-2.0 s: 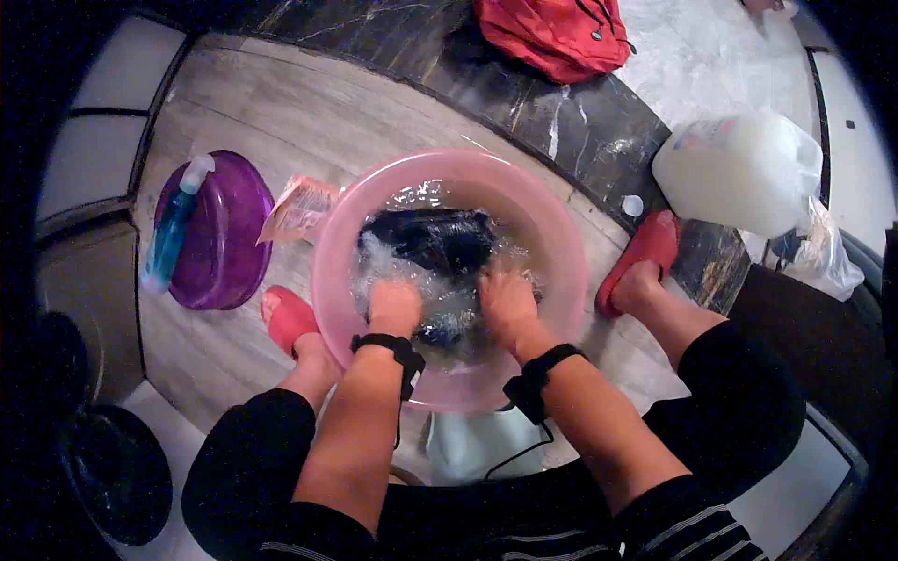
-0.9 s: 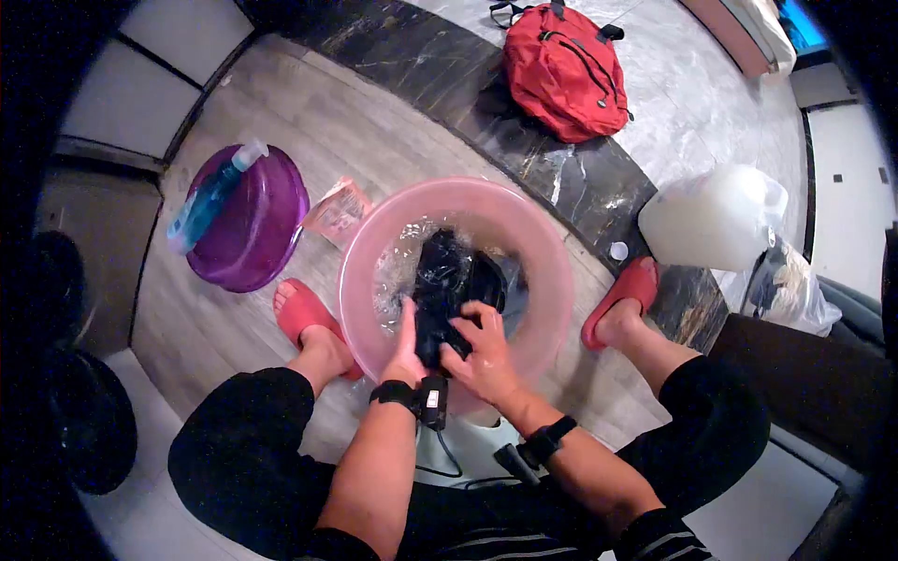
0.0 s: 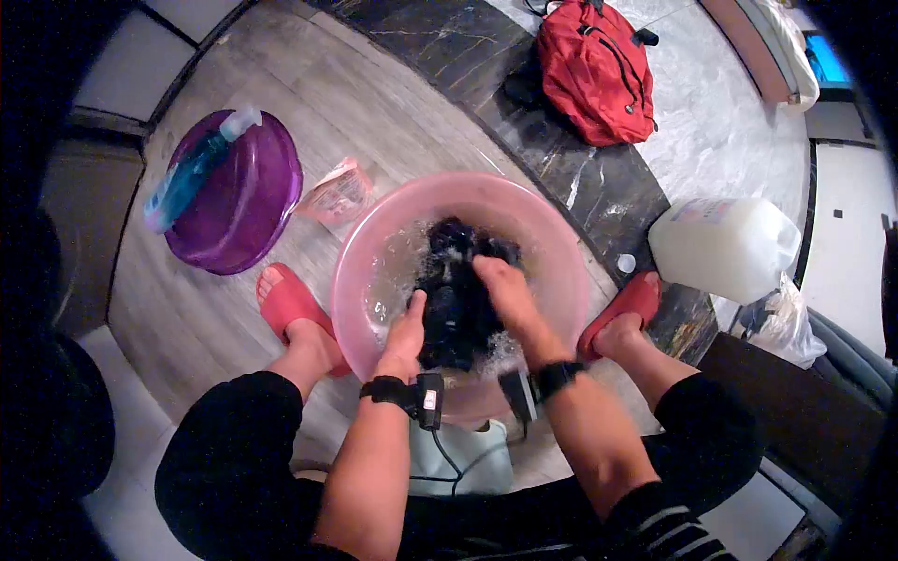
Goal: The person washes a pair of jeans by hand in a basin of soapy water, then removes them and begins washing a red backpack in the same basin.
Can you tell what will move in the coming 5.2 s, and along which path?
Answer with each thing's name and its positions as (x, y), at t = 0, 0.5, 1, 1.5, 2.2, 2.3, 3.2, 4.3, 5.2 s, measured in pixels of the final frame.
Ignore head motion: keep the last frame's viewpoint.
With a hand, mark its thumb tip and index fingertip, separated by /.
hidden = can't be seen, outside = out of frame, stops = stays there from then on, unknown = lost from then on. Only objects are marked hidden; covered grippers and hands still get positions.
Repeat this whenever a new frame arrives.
dark blue denim jeans: (456, 297) (448, 275) (455, 276) (447, 293) (461, 302) (468, 306) (504, 382) (519, 367) (518, 360)
left hand: (417, 290)/(427, 312) (420, 279)/(440, 298) (426, 278)/(453, 293) (430, 282)/(441, 298) (436, 346)/(426, 324) (428, 323)/(419, 308) (452, 395)/(441, 350) (262, 347)/(244, 352) (456, 347)/(450, 296)
right hand: (475, 260)/(471, 264) (438, 292)/(442, 284) (453, 323)/(457, 309) (444, 266)/(452, 277) (497, 276)/(495, 268) (501, 283)/(498, 273) (456, 454)/(452, 414) (618, 319)/(639, 324) (607, 383)/(624, 366)

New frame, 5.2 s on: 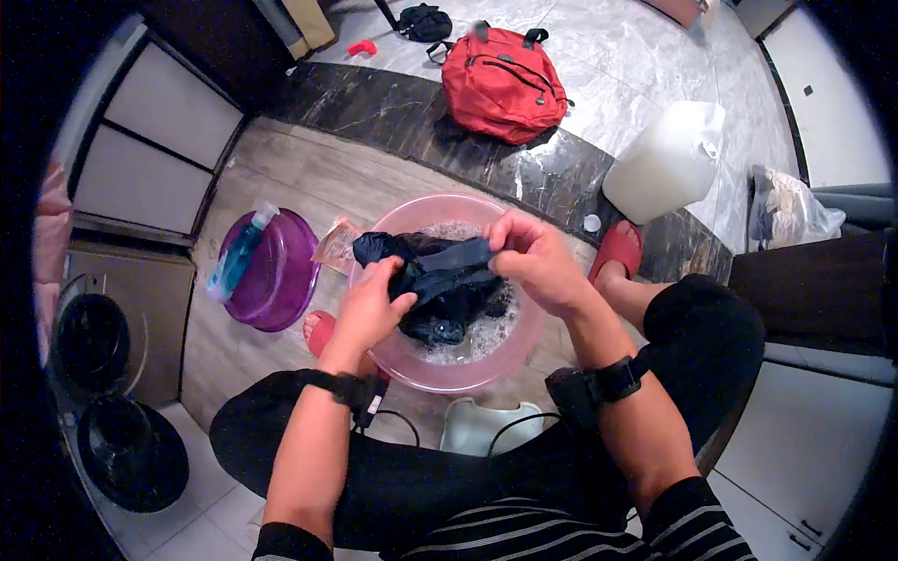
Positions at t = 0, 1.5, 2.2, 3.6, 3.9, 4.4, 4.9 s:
dark blue denim jeans: (438, 283) (407, 270) (434, 277) (436, 275) (424, 288) (445, 298) (432, 307)
left hand: (411, 298)/(397, 265) (276, 241)/(282, 226) (294, 282)/(299, 263) (296, 250)/(313, 249) (302, 252)/(317, 254) (407, 279)/(431, 258) (375, 258)/(390, 244)
right hand: (495, 272)/(497, 252) (496, 253)/(488, 241) (542, 236)/(530, 217) (543, 201)/(534, 199) (536, 190)/(520, 200) (420, 265)/(430, 246) (441, 269)/(444, 261)

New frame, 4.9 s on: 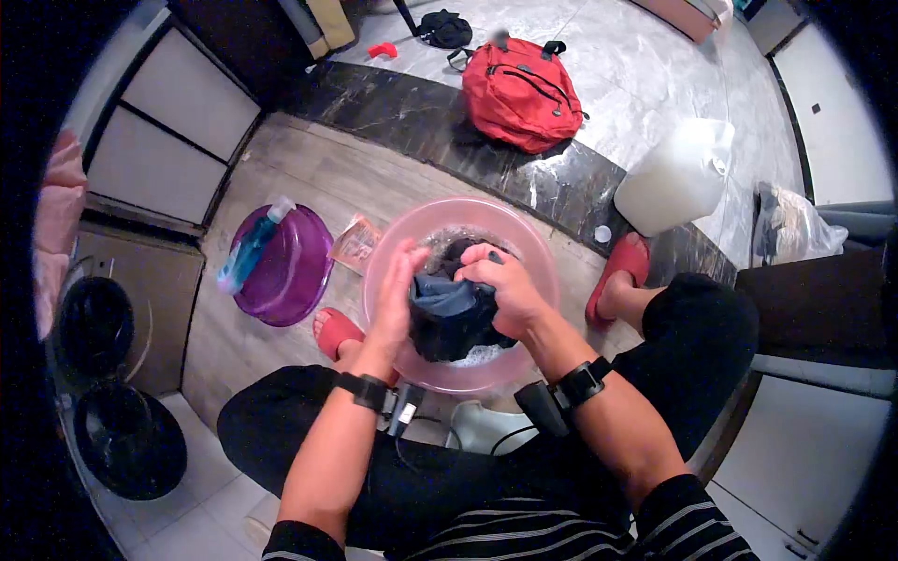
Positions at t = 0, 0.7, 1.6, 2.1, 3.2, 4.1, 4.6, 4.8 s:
dark blue denim jeans: (452, 306) (471, 286) (465, 284) (459, 287) (471, 314) (476, 322) (467, 304) (465, 303)
left hand: (399, 255)/(412, 243) (409, 249)/(452, 253) (480, 344)/(448, 293) (469, 328)/(456, 327) (462, 303)/(464, 304) (412, 279)/(444, 269) (425, 284)/(433, 265) (428, 287)/(420, 278)
right hand: (464, 269)/(467, 262) (430, 270)/(437, 257) (484, 336)/(478, 280) (474, 320)/(475, 298) (480, 282)/(482, 294) (515, 225)/(470, 254) (503, 237)/(472, 255) (502, 240)/(479, 254)

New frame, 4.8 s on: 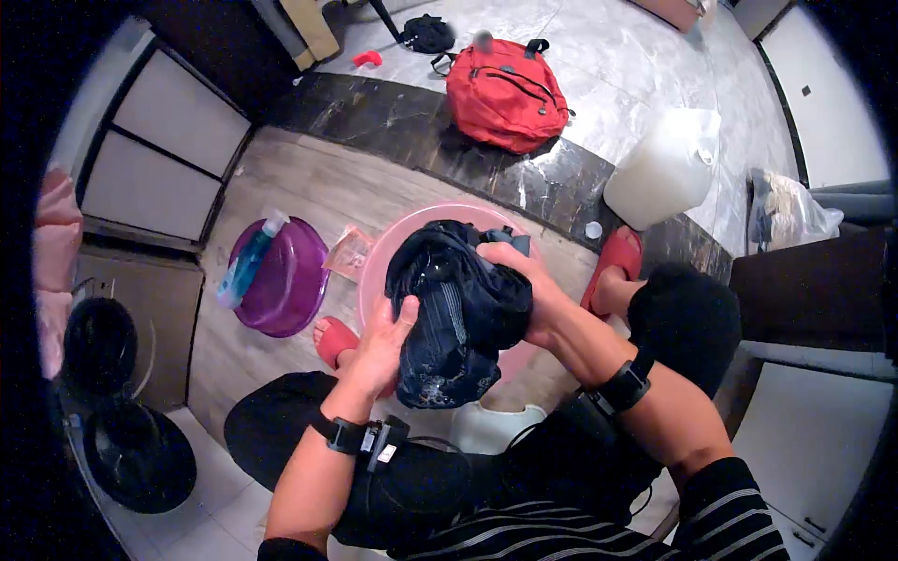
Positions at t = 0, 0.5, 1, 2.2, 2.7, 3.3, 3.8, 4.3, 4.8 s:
dark blue denim jeans: (452, 309) (450, 301) (436, 290) (453, 312) (454, 326) (436, 302) (428, 286) (430, 291) (441, 260)
left hand: (416, 295)/(410, 285) (394, 300)/(452, 301) (375, 303)/(403, 287) (434, 354)/(429, 307) (440, 348)/(443, 317) (407, 311)/(406, 276) (408, 286)/(394, 280) (398, 284)/(444, 281) (355, 257)/(409, 251)
right hand: (483, 246)/(463, 260) (478, 245)/(456, 251) (494, 217)/(473, 229) (470, 285)/(454, 288) (448, 258)/(438, 290) (502, 216)/(459, 238) (429, 347)/(470, 239) (447, 327)/(440, 266) (471, 285)/(448, 229)

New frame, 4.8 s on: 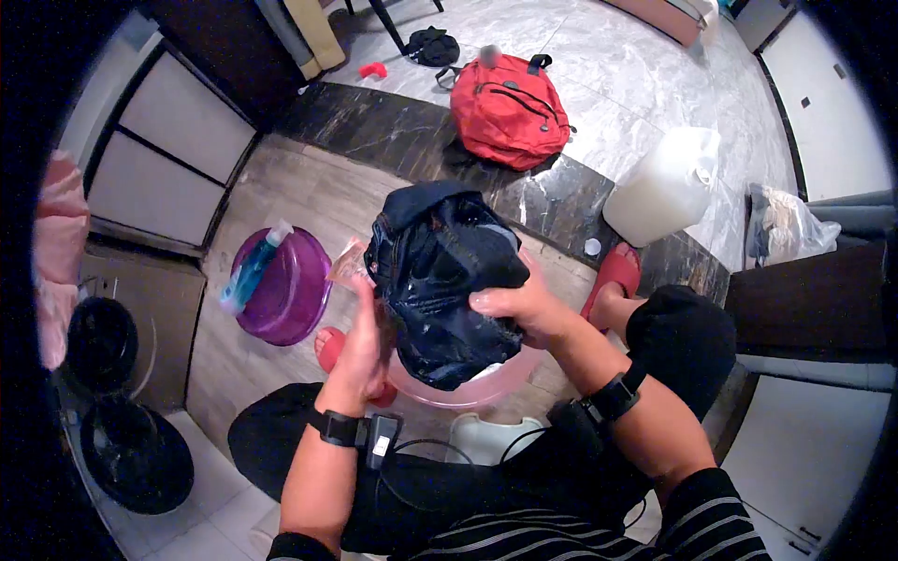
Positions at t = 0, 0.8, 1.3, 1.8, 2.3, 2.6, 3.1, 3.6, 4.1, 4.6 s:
dark blue denim jeans: (443, 280) (442, 298) (414, 282) (442, 301) (448, 309) (446, 308) (448, 296) (422, 283) (414, 290) (421, 288)
left hand: (361, 276)/(412, 269) (378, 288)/(441, 279) (331, 285)/(385, 264) (369, 289)/(420, 263) (383, 296)/(427, 279) (377, 298)/(417, 278) (360, 306)/(434, 277) (344, 281)/(398, 261) (388, 309)/(405, 276) (366, 285)/(410, 258)
right hand: (472, 308)/(451, 251) (492, 310)/(445, 261) (486, 294)/(480, 218) (514, 247)/(481, 250) (492, 260)/(463, 264) (481, 262)/(454, 268) (495, 249)/(470, 256) (480, 240)/(456, 237) (475, 215)/(442, 236) (491, 236)/(457, 243)

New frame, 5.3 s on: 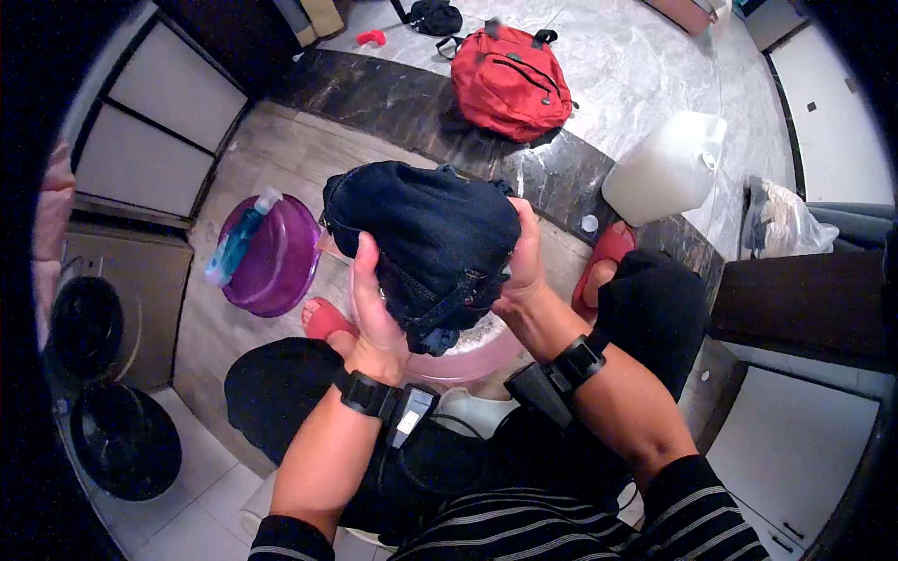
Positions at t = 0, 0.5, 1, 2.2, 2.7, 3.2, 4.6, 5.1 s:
dark blue denim jeans: (424, 248) (425, 246) (405, 237) (442, 261) (439, 264) (440, 256) (93, 415) (251, 479)
left hand: (355, 233)/(413, 206) (351, 250)/(450, 230) (369, 264)/(401, 223) (439, 273)/(405, 233) (436, 248)/(419, 223) (437, 253)/(402, 221) (95, 463)/(85, 409) (251, 509)/(252, 476)
right hand: (503, 193)/(458, 197) (516, 172)/(470, 182) (497, 154)/(446, 171) (459, 220)/(463, 222) (461, 212)/(466, 226) (469, 202)/(468, 198) (601, 136)/(556, 134) (549, 161)/(522, 172)

